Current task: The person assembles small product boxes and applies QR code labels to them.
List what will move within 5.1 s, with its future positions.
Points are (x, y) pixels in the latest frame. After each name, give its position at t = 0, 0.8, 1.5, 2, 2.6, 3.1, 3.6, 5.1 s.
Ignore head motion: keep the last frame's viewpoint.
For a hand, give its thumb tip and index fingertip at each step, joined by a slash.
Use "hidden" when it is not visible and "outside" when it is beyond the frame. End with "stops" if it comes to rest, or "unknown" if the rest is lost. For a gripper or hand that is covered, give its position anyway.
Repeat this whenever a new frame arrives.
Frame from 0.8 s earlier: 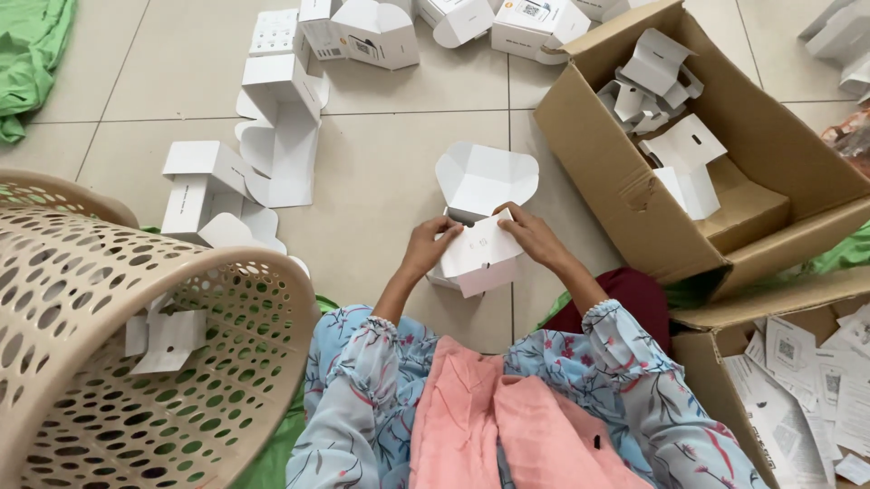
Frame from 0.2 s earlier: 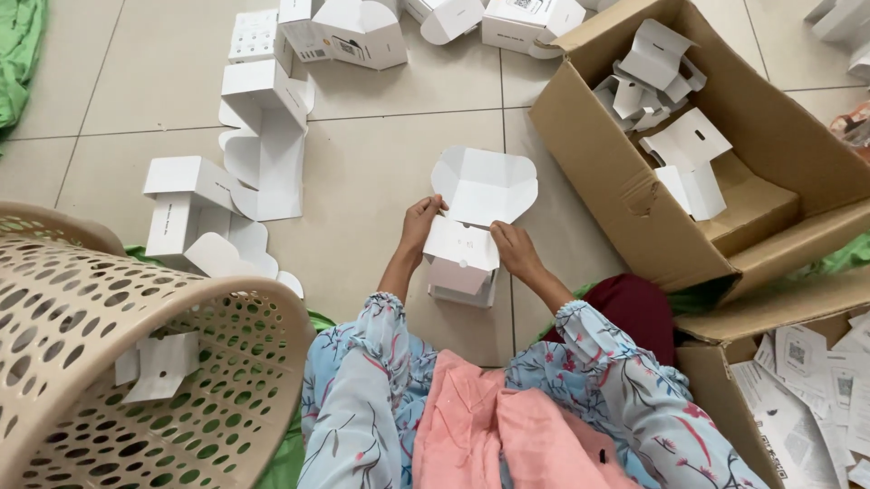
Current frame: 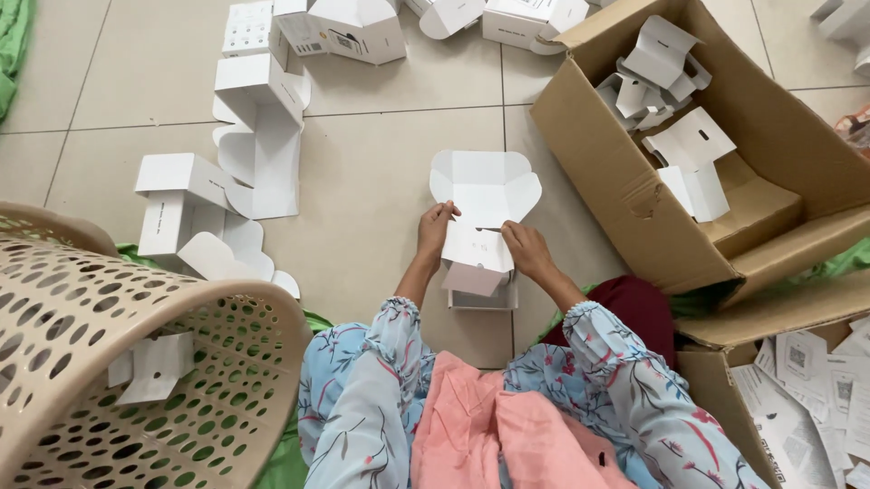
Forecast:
white product box with QR code lid: (483, 244) (484, 248) (484, 246) (481, 244) (478, 244) (473, 246) (462, 256) (480, 302)
left hand: (453, 201)/(460, 218) (462, 217)/(466, 229) (460, 219)/(464, 230) (462, 221)/(463, 227) (457, 215)/(460, 217) (446, 240)/(439, 228) (428, 257)/(430, 249) (455, 326)/(443, 266)
right hand: (504, 225)/(503, 231) (505, 231)/(505, 233) (501, 235)/(502, 236) (499, 238)/(502, 238) (478, 295)/(491, 235) (489, 284)/(508, 235) (484, 279)/(508, 244) (515, 289)/(512, 269)

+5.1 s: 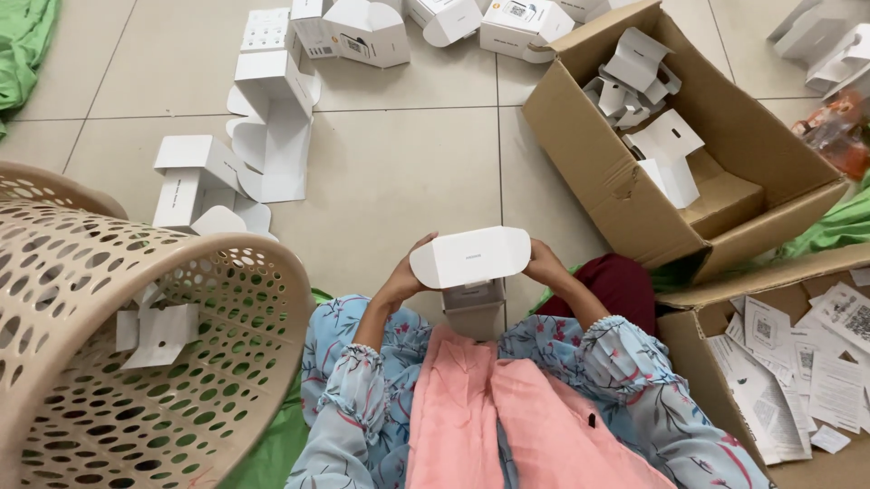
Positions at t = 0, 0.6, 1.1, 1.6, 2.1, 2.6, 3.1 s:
white product box with QR code lid: (472, 272) (468, 277) (469, 276) (469, 274) (468, 237) (466, 90) (464, 50)
left hand: (448, 289)/(438, 235) (426, 273)/(430, 237) (441, 249)/(441, 261) (450, 274)/(435, 254) (418, 234)/(415, 225) (406, 95)/(403, 67) (380, 55)/(376, 57)
right hand: (504, 261)/(501, 244) (515, 249)/(505, 243) (496, 236)/(496, 250) (485, 263)/(495, 238) (452, 289)/(432, 258) (440, 123)/(434, 98) (435, 75)/(430, 57)

